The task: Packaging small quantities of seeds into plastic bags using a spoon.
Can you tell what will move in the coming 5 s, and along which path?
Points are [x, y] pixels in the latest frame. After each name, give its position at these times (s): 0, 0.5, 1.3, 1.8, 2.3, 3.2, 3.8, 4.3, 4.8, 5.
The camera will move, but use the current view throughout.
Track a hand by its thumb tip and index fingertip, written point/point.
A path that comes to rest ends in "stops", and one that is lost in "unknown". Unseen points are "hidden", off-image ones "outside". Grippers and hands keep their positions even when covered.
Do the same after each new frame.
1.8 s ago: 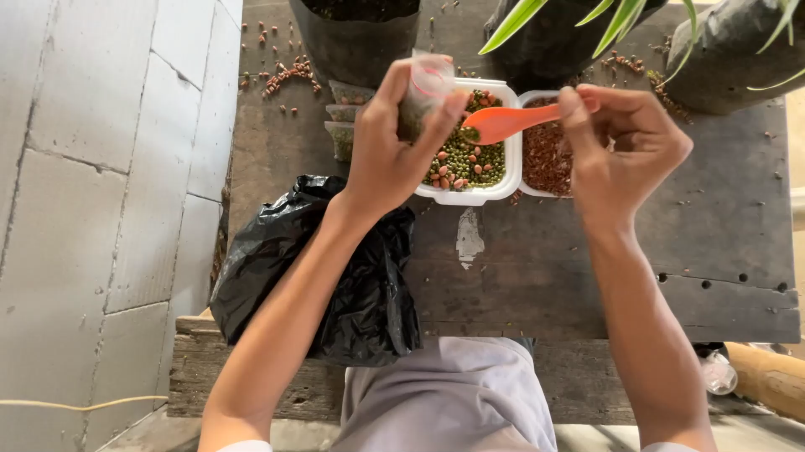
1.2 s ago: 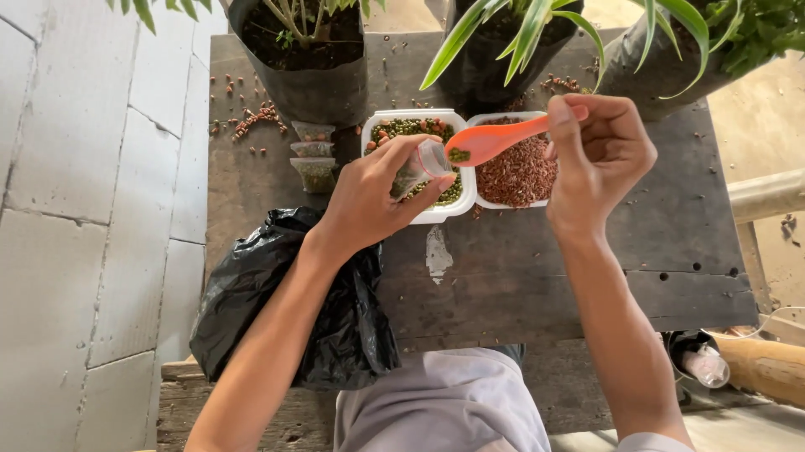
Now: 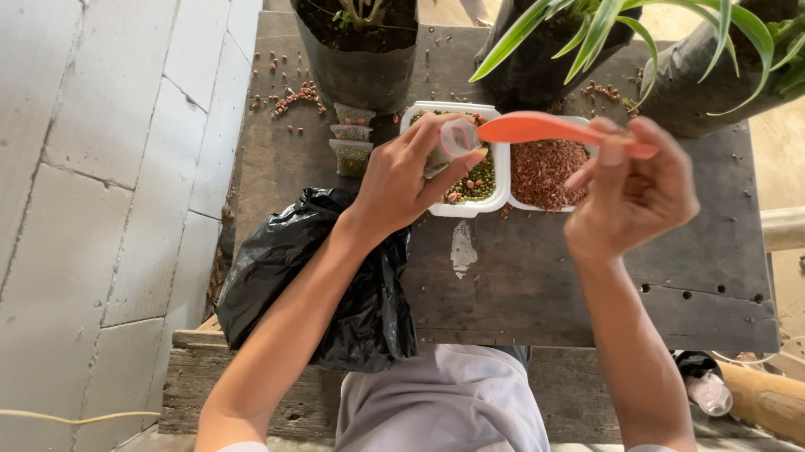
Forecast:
orange plastic spoon: [557, 128] [491, 144] [547, 135] [529, 149] [516, 155] [522, 151] [508, 139] [501, 141] [560, 135] [550, 144]
small clear zip bag of seeds: [452, 142] [407, 124] [443, 147] [457, 170] [449, 170] [456, 164] [407, 130] [421, 134] [457, 164] [459, 168]
left hand: [473, 161]/[470, 124] [403, 94]/[451, 93] [479, 163]/[474, 148] [488, 186]/[482, 147] [486, 183]/[477, 143] [484, 180]/[486, 139] [395, 97]/[457, 99] [461, 138]/[446, 139] [487, 182]/[461, 163] [488, 184]/[468, 160]
right hand: [621, 148]/[635, 132] [511, 137]/[519, 127] [594, 106]/[592, 109] [581, 131]/[581, 137] [568, 166]/[578, 165] [582, 162]/[564, 157] [540, 128]/[539, 123] [532, 123]/[537, 121] [612, 109]/[609, 126] [601, 117]/[597, 128]

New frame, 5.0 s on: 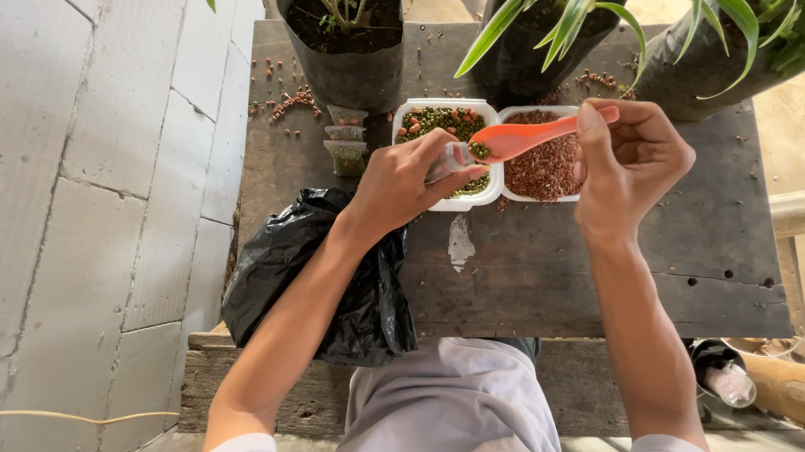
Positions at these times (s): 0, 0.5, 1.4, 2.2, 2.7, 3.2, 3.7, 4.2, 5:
orange plastic spoon: [536, 133] [512, 150] [503, 152] [511, 144] [523, 128] [478, 147] stops
small clear zip bag of seeds: [448, 162] [446, 169] [440, 164] [441, 163] [418, 137] [434, 133] [542, 164] [449, 271] [452, 265]
left hand: [477, 176]/[457, 154] [477, 182]/[453, 161] [476, 174]/[458, 148] [478, 178]/[457, 155] [422, 117]/[440, 126] [428, 103]/[463, 108] [537, 167]/[578, 130] [428, 289]/[440, 236] [442, 266]/[448, 260]
right hand: [585, 104]/[582, 115] [553, 126]/[554, 135] [539, 159]/[555, 158] [555, 150]/[562, 150] [568, 107]/[572, 101] [496, 141]/[505, 137] [563, 187]/[554, 154] [464, 272]/[465, 274] [468, 252]/[465, 250]

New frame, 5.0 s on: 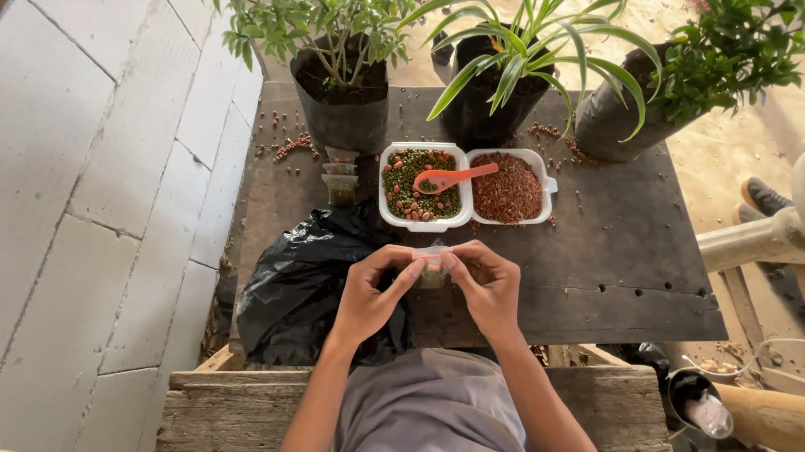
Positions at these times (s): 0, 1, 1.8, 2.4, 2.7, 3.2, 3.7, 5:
small clear zip bag of seeds: [433, 266] [439, 255] [430, 260] [427, 265] [425, 269] [424, 272] [428, 263] [430, 247]
left hand: [425, 265]/[429, 261] [436, 272]/[428, 246] [439, 282]/[433, 252] [440, 286]/[437, 267] [437, 283]/[438, 268] [437, 283]/[435, 275] [394, 255]/[417, 243] [440, 257]/[426, 228]
right hand: [446, 256]/[444, 256] [449, 250]/[440, 245] [438, 255]/[433, 251] [439, 262]/[429, 263] [439, 262]/[428, 264] [435, 265]/[427, 265] [433, 261]/[434, 259] unknown

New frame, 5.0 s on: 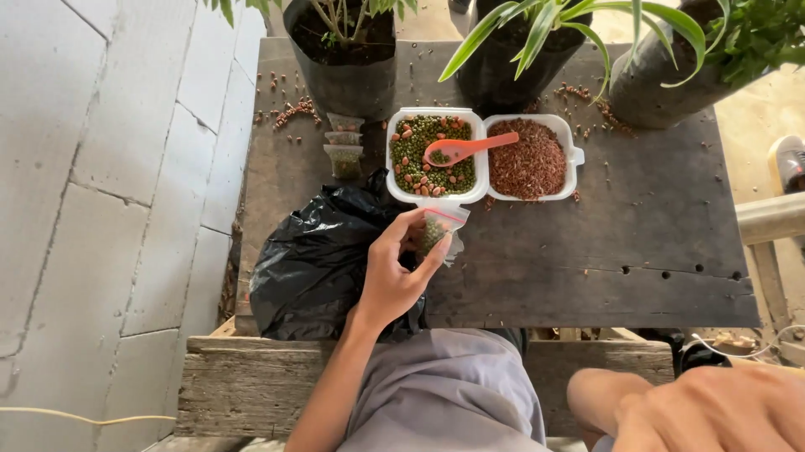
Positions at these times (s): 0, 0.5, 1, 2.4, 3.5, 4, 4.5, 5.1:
orange plastic spoon: [469, 147] [469, 147] [469, 147] [469, 144] [468, 147] [478, 164] [481, 184] [462, 195]
small clear zip bag of seeds: [439, 230] [436, 230] [418, 230] [413, 211] [417, 213] [416, 214] [422, 213] [425, 221]
left hand: [450, 241]/[436, 209] [446, 239]/[432, 208] [436, 231]/[429, 205] [445, 211]/[422, 177] [448, 217]/[427, 183] [446, 213]/[422, 182] [451, 218]/[426, 183] [454, 221]/[433, 187]

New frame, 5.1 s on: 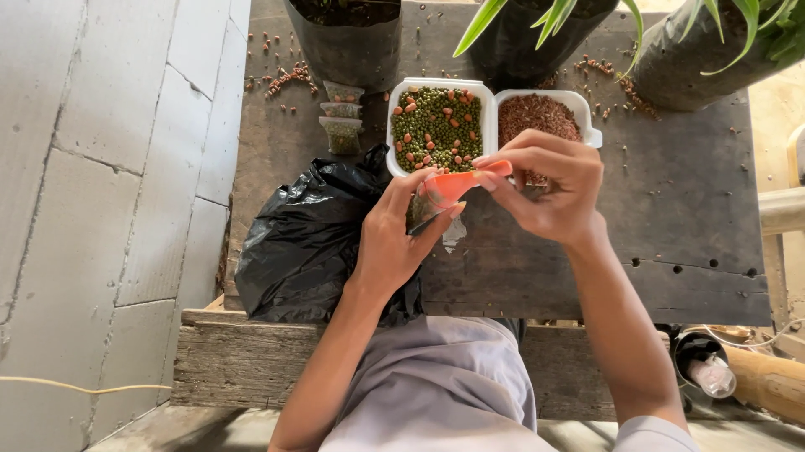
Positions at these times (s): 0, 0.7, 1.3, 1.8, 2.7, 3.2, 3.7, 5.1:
orange plastic spoon: [468, 181] [498, 153] [455, 100] [470, 110] [480, 158] [463, 183] [479, 113] [470, 120]
small clear zip bag of seeds: [426, 206] [423, 199] [378, 211] [412, 202] [413, 206] [412, 208] [411, 195] [452, 238]
left hand: [458, 208]/[437, 169] [442, 201]/[432, 172] [345, 187]/[416, 164] [432, 200]/[410, 151] [453, 204]/[421, 168] [446, 205]/[420, 166] [408, 194]/[410, 159] [438, 234]/[459, 217]
right hand: [477, 175]/[481, 168] [544, 145]/[530, 152] [477, 98]/[473, 93] [491, 96]/[486, 100] [517, 123]/[504, 142] [491, 172]/[480, 172] [497, 109]/[503, 108] [466, 219]/[465, 224]

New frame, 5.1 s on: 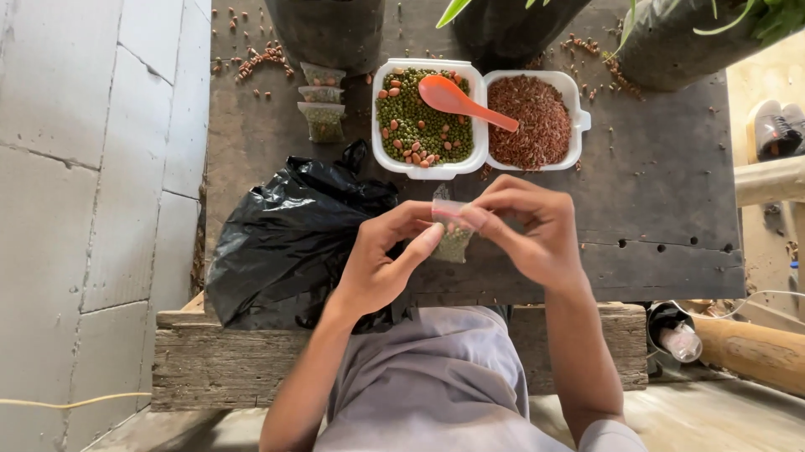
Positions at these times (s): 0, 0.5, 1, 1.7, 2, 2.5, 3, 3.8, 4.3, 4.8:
orange plastic spoon: [467, 105] [467, 105] [467, 105] [475, 66] [472, 77] [461, 105] [479, 108] [446, 192] [453, 189] [510, 103]
small clear zip bag of seeds: [453, 231] [447, 230] [420, 209] [402, 208] [404, 202] [405, 203] [407, 201] [408, 207] [409, 210] [402, 202]
left hand: [438, 228]/[460, 209] [439, 224]/[448, 215] [425, 214]/[428, 166] [426, 212]/[411, 175] [427, 204]/[414, 171] [429, 202]/[412, 172] [429, 203]/[413, 172] [439, 208]/[420, 165] [445, 213]/[425, 169] [422, 202]/[420, 170]
right hand: [467, 211]/[465, 216] [466, 203]/[461, 207] [497, 125]/[504, 108] [500, 75]/[502, 63] [500, 61]/[505, 71] [483, 87]/[485, 95] [517, 72]/[508, 88] [462, 186]/[462, 186] [477, 179]/[476, 181] [554, 74]/[548, 104]

